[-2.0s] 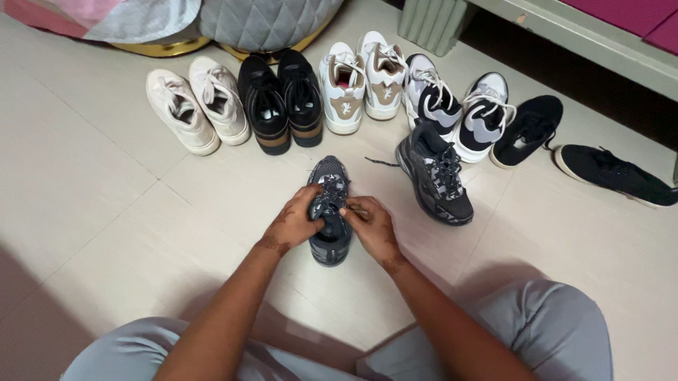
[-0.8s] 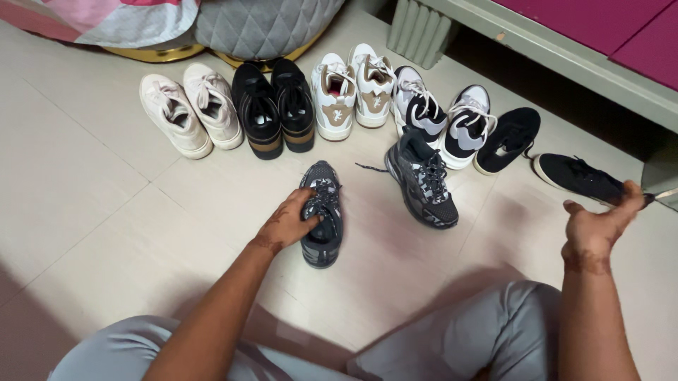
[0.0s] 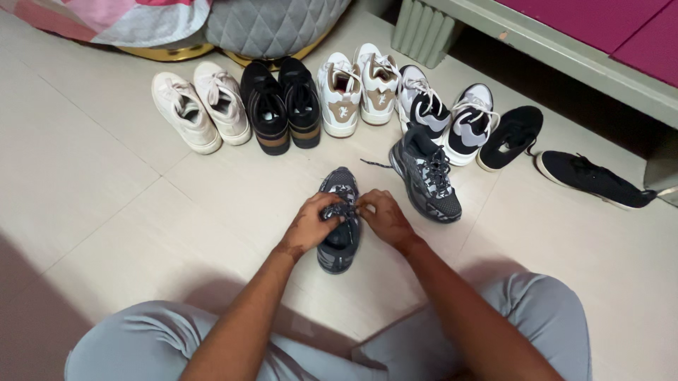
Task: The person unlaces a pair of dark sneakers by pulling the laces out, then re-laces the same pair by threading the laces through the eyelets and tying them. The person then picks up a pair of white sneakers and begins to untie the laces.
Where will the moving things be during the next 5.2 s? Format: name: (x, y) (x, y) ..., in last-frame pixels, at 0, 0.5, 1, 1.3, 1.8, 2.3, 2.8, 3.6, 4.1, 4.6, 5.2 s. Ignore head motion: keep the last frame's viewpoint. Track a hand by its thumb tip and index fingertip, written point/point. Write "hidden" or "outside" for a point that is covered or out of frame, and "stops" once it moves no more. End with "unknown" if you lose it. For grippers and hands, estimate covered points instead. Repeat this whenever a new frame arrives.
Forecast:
dark gray patterned sneaker: (339, 220) (337, 220) (334, 222) (331, 223) (329, 216) (331, 215) (330, 213) (336, 207) (348, 191) (349, 182) (347, 189)
left hand: (343, 219)/(342, 201) (338, 215)/(337, 199) (334, 206)/(333, 211) (332, 206)/(327, 211) (324, 199)/(326, 201) (314, 192)/(322, 198) (317, 183)/(319, 183) (298, 171)/(301, 169) (259, 138)/(260, 145) (169, 113)/(173, 116) (339, 214)/(337, 176)
right hand: (361, 211)/(358, 206) (349, 205)/(333, 198) (343, 214)/(338, 205) (344, 218)/(346, 209) (340, 211)/(339, 203) (343, 203)/(343, 197) (365, 183)/(366, 177) (377, 165)/(369, 163) (413, 150)/(408, 148) (502, 130)/(499, 124) (358, 210)/(361, 176)

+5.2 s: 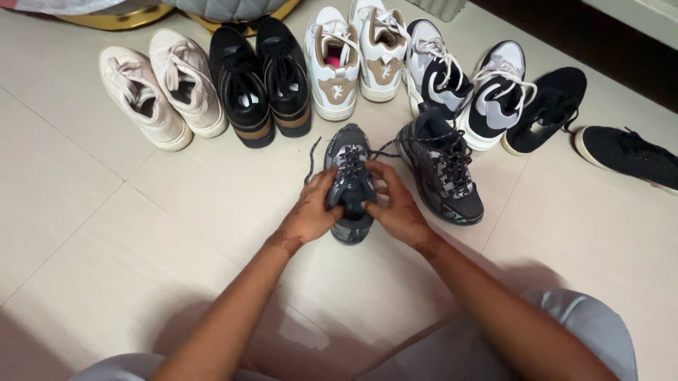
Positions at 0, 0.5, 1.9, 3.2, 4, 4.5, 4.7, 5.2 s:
dark gray patterned sneaker: (350, 184) (354, 211) (365, 201) (351, 174) (346, 201) (345, 197) (344, 197) (344, 191)
left hand: (342, 210)/(338, 166) (345, 198)/(341, 192) (337, 185)/(339, 170) (342, 205)/(343, 161) (340, 203)/(335, 183) (343, 196)/(342, 187) (342, 194)/(341, 190) (345, 189)/(344, 173)
right hand: (363, 207)/(366, 166) (363, 197)/(369, 193) (452, 138)/(522, 101) (365, 183)/(361, 172) (359, 193)/(352, 187) (358, 189)/(356, 184) (359, 186)/(359, 182) (364, 189)/(364, 184)

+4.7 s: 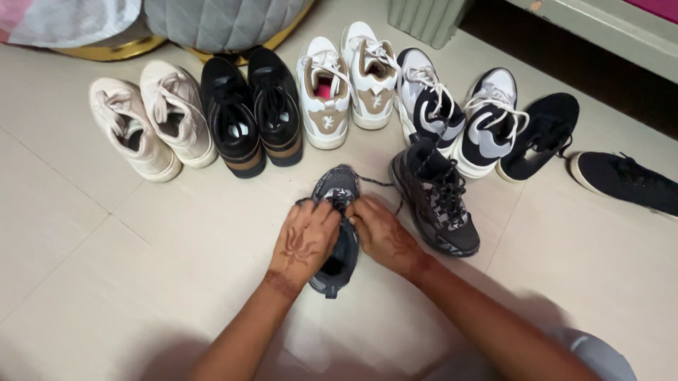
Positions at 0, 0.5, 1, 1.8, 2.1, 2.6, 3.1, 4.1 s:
left hand: (335, 226)/(334, 222) (338, 222)/(337, 205) (334, 221)/(338, 213) (334, 224)/(324, 219) (342, 229)/(337, 223) (296, 190)/(297, 190) (339, 227)/(350, 214) (230, 177)/(220, 172)
right hand: (352, 217)/(352, 213) (358, 220)/(357, 214) (355, 222)/(345, 208) (358, 227)/(365, 217) (356, 232)/(362, 222) (370, 215)/(376, 207) (356, 228)/(364, 223) (364, 214)/(379, 213)

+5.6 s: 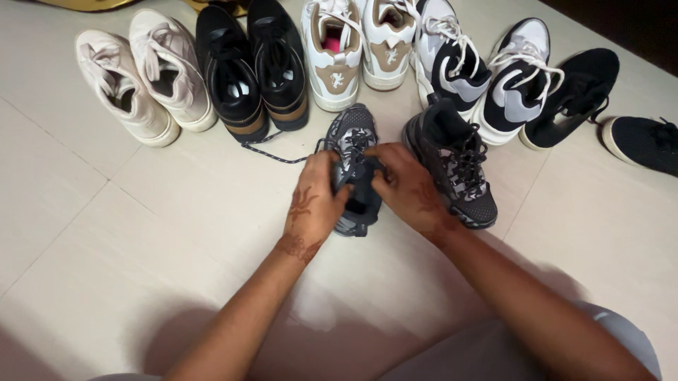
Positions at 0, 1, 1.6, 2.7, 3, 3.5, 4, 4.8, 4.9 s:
dark gray patterned sneaker: (353, 169) (348, 167) (334, 165) (329, 166) (329, 168) (325, 170) (331, 151) (325, 164) (329, 171)
left hand: (353, 186)/(338, 160) (329, 169)/(323, 159) (318, 167)/(312, 162) (313, 170)/(303, 165) (313, 172)/(305, 166) (304, 167)/(297, 156) (327, 180)/(335, 165) (321, 177)/(326, 168) (319, 180)/(324, 171)
right hand: (375, 176)/(369, 151) (359, 165)/(355, 165) (333, 170)/(335, 153) (354, 166)/(355, 147) (336, 166)/(340, 161) (450, 166)/(458, 155) (368, 182)/(357, 169) (349, 160)/(337, 160) (365, 146)/(356, 144)

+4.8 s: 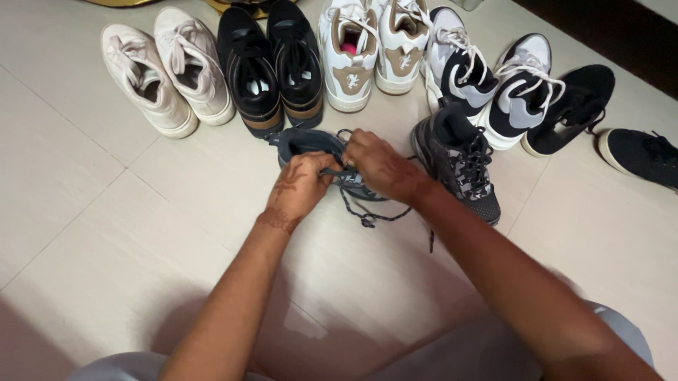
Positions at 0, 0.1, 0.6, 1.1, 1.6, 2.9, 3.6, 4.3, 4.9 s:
dark gray patterned sneaker: (337, 165) (340, 171) (350, 176) (350, 172) (348, 172) (348, 168) (338, 153) outside (317, 78)
left hand: (332, 177)/(337, 169) (330, 180)/(335, 171) (338, 181)/(346, 176) (337, 181)/(346, 175) (336, 179)/(345, 175) (340, 179)/(344, 169) (325, 164)/(336, 153) (312, 45)/(332, 15) (305, 121)/(313, 100)
right hand: (360, 162)/(348, 162) (375, 149)/(366, 146) (361, 179)/(351, 172) (398, 131)/(396, 133) (358, 173)/(351, 173) (379, 147)/(374, 148) (380, 163)/(377, 140) (368, 4)/outside (368, 71)/(376, 68)

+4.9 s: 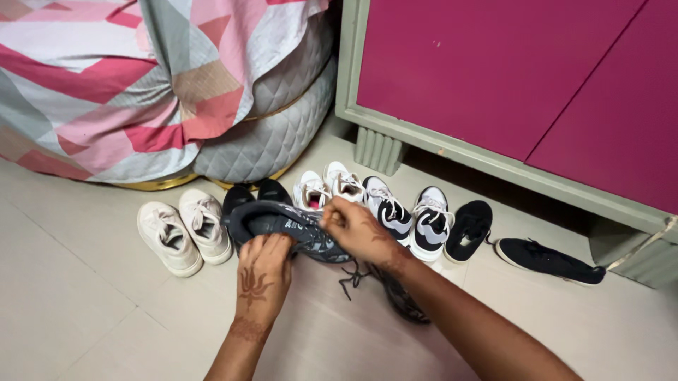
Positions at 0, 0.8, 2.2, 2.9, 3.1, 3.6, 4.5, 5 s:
dark gray patterned sneaker: (291, 231) (294, 275) (304, 289) (299, 289) (300, 289) (309, 279) (321, 259) (325, 264)
left hand: (284, 256)/(289, 243) (289, 286)/(288, 268) (302, 273)/(303, 282) (298, 281)/(304, 281) (299, 284)/(304, 282) (295, 266)/(303, 277) (289, 273)/(300, 276) (325, 251)/(315, 243)
right hand: (321, 225)/(326, 223) (376, 218)/(375, 203) (326, 271)/(323, 268) (309, 277)/(303, 261) (314, 282)/(299, 266) (327, 261)/(326, 259) (333, 246)/(336, 246) (331, 250)/(336, 243)

